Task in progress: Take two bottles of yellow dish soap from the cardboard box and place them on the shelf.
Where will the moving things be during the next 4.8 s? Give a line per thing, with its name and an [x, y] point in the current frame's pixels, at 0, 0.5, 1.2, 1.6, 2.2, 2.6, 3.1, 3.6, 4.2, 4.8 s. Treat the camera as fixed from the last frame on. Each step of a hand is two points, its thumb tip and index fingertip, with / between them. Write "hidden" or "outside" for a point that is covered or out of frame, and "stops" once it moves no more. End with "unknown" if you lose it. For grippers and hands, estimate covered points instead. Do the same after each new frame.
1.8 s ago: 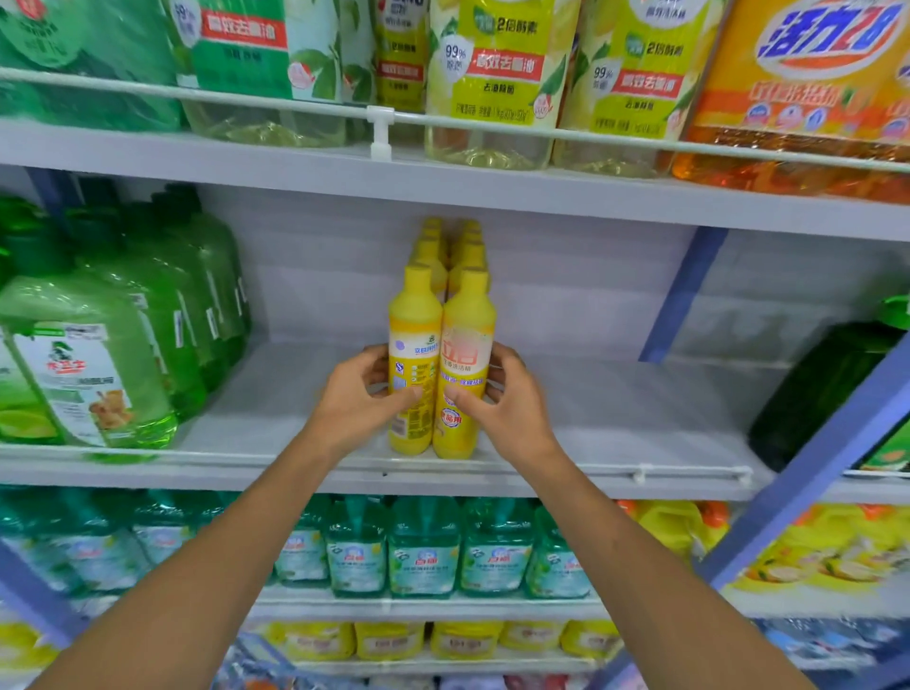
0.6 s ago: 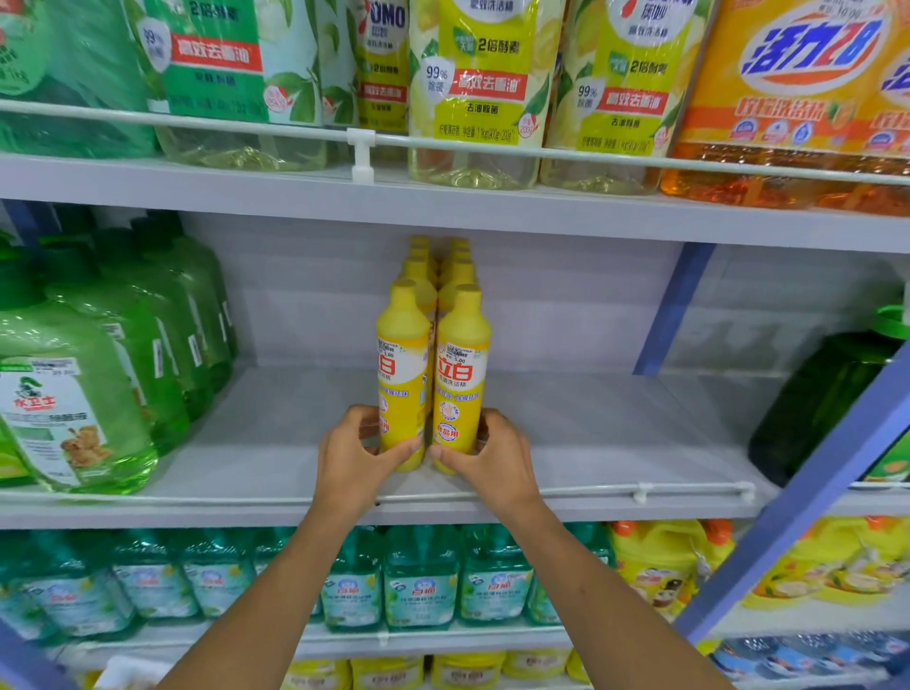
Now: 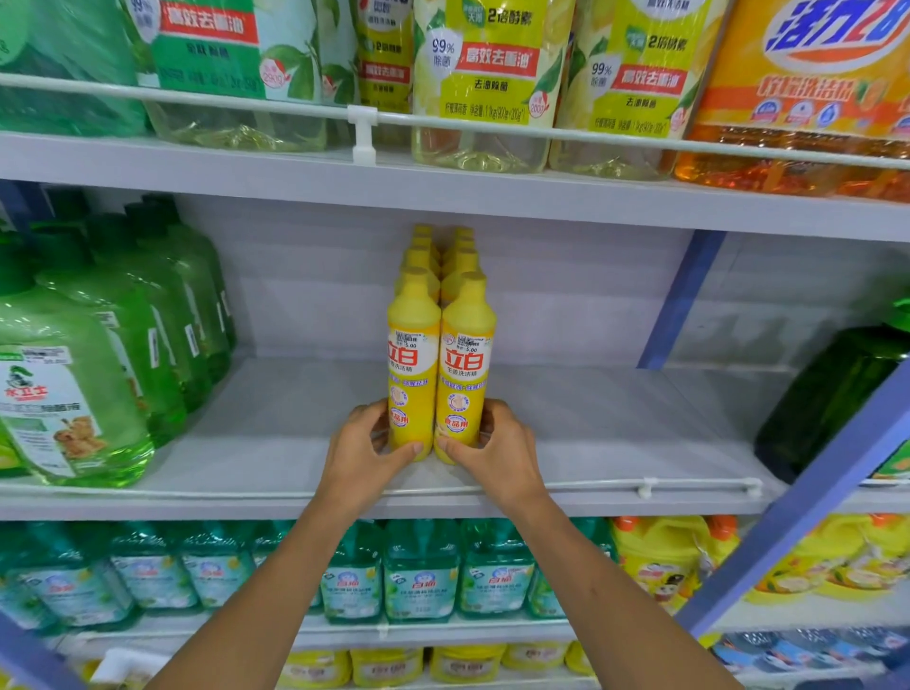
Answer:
yellow dish soap bottle: [412, 367] [416, 360] [419, 350] [420, 343] [411, 359] stops
yellow dish soap bottle: [464, 370] [467, 360] [469, 353] [470, 347] [455, 361] stops
left hand: [426, 446]/[406, 406] [436, 434]/[404, 409] [434, 426]/[400, 407] [434, 424]/[393, 399] [435, 542]/[400, 446] outside/[440, 627] outside outside outside outside
right hand: [436, 438]/[464, 407] [436, 428]/[462, 408] [436, 420]/[461, 402] [437, 425]/[462, 404] [477, 499]/[503, 433] outside/[539, 608] outside outside outside outside

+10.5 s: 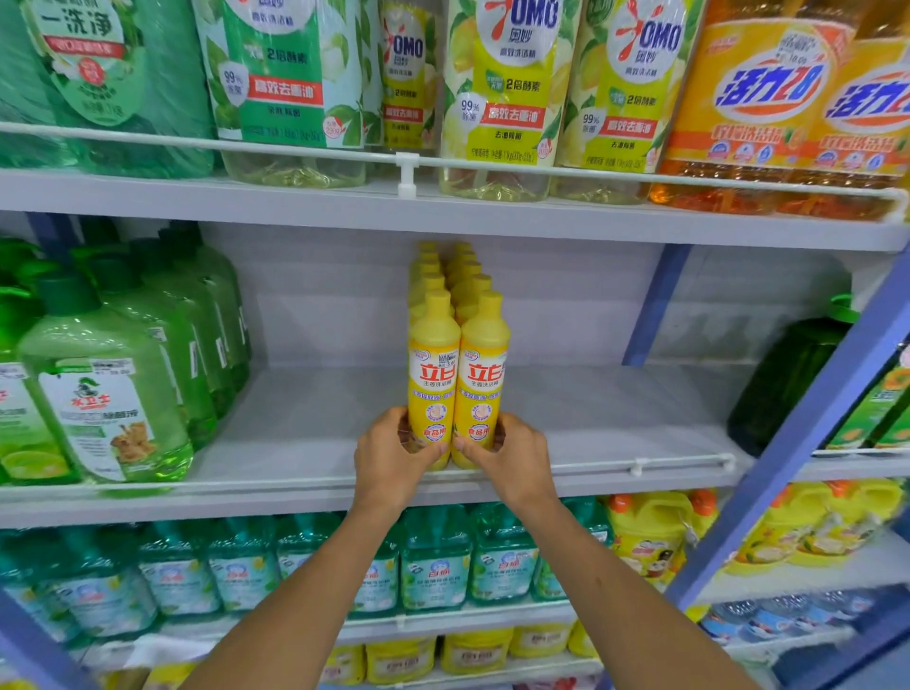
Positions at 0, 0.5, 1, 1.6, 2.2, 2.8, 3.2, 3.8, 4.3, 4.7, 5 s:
yellow dish soap bottle: hidden hidden hidden outside outside outside outside outside [572, 552] [590, 379] [577, 376]
yellow dish soap bottle: hidden hidden hidden outside outside outside outside outside [641, 549] [642, 372] [622, 371]
left hand: [451, 445]/[424, 416] [448, 451]/[416, 425] [517, 569]/[469, 461] outside outside outside outside outside [594, 513]/[552, 452] [604, 358]/[560, 315] [595, 360]/[555, 313]
right hand: [452, 440]/[477, 425] [474, 436]/[505, 419] [544, 531]/[553, 453] outside outside outside outside outside [610, 494]/[615, 459] [611, 346]/[617, 318] [595, 351]/[608, 327]

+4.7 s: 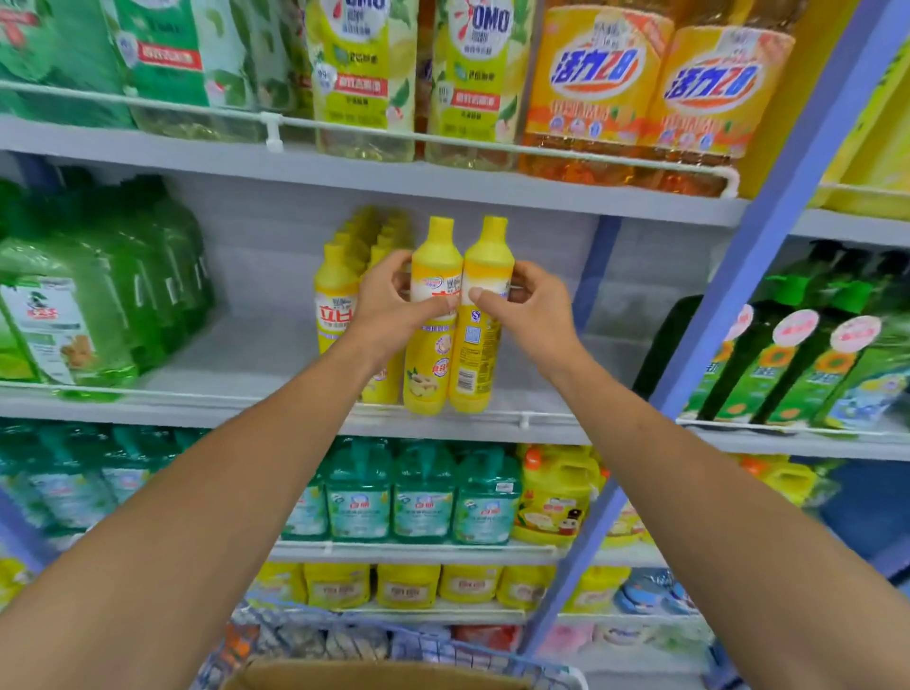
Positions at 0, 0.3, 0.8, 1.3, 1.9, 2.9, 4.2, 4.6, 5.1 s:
yellow dish soap bottle: [432, 317] [442, 322] [454, 330] [452, 331] [451, 329] [449, 304] [433, 282] stops
yellow dish soap bottle: [481, 316] [484, 322] [495, 332] [493, 333] [491, 332] [483, 310] [466, 286] stops
left hand: [458, 305]/[432, 267] [470, 312]/[443, 269] [475, 352]/[450, 326] [467, 372]/[450, 347] [465, 370]/[443, 353] [458, 341]/[440, 333] [443, 326]/[426, 319] stops
right hand: [472, 296]/[488, 274] [478, 306]/[494, 286] [473, 337]/[498, 318] [474, 353]/[497, 333] [471, 370]/[496, 352] [468, 351]/[483, 339] [448, 326]/[464, 316] stops

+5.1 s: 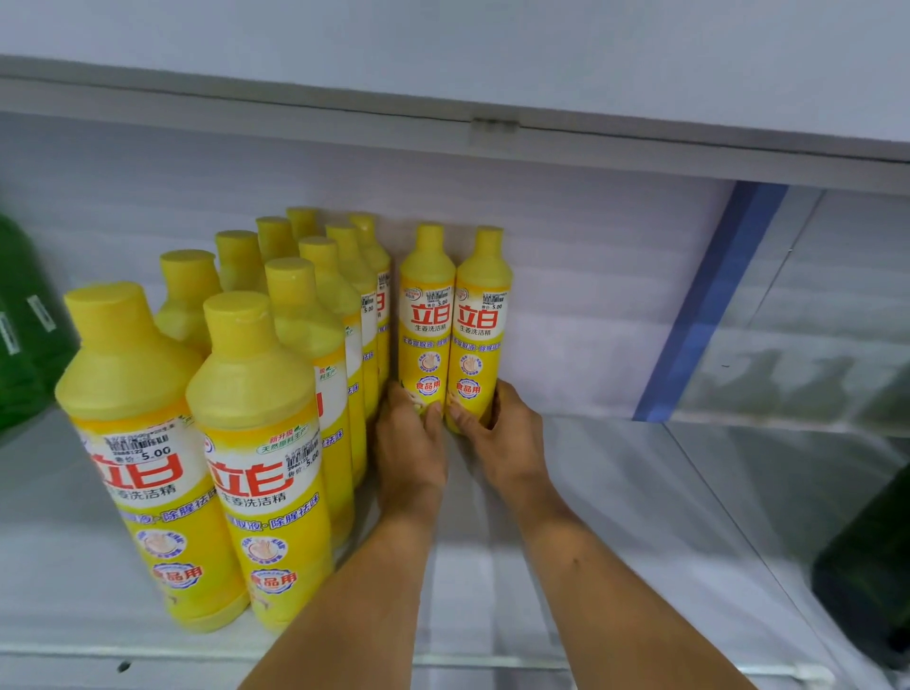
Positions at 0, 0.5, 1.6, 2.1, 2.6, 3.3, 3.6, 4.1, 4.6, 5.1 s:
yellow dish soap bottle: [424, 322] [422, 327] [433, 297] stops
yellow dish soap bottle: [478, 329] [474, 330] [485, 298] stops
left hand: [439, 401]/[409, 385] [449, 418]/[410, 405] outside outside outside outside outside outside outside outside
right hand: [448, 402]/[474, 380] [450, 418]/[473, 404] outside outside outside outside outside outside outside outside

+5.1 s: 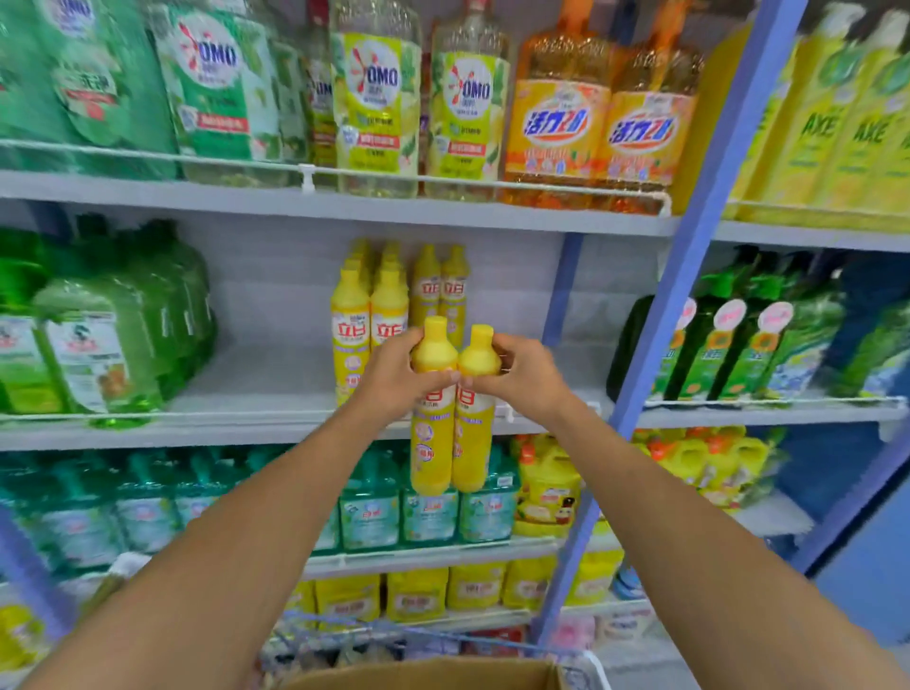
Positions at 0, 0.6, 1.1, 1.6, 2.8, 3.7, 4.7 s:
yellow dish soap bottle: [434, 408] [463, 326] [462, 322] [458, 322] [445, 312] [437, 298] [435, 297]
yellow dish soap bottle: [475, 410] [493, 322] [490, 321] [492, 319] [475, 315] [465, 299] [463, 295]
left hand: [463, 372]/[445, 345] [481, 304]/[455, 288] [472, 349]/[449, 322] [468, 369]/[440, 346] [448, 360]/[427, 352] [440, 344]/[421, 338] [442, 358]/[424, 351]
right hand: [463, 381]/[474, 356] [475, 315]/[480, 289] [471, 333]/[484, 312] [473, 337]/[480, 322] [457, 366]/[471, 356] [445, 347]/[457, 340] [447, 350]/[460, 345]

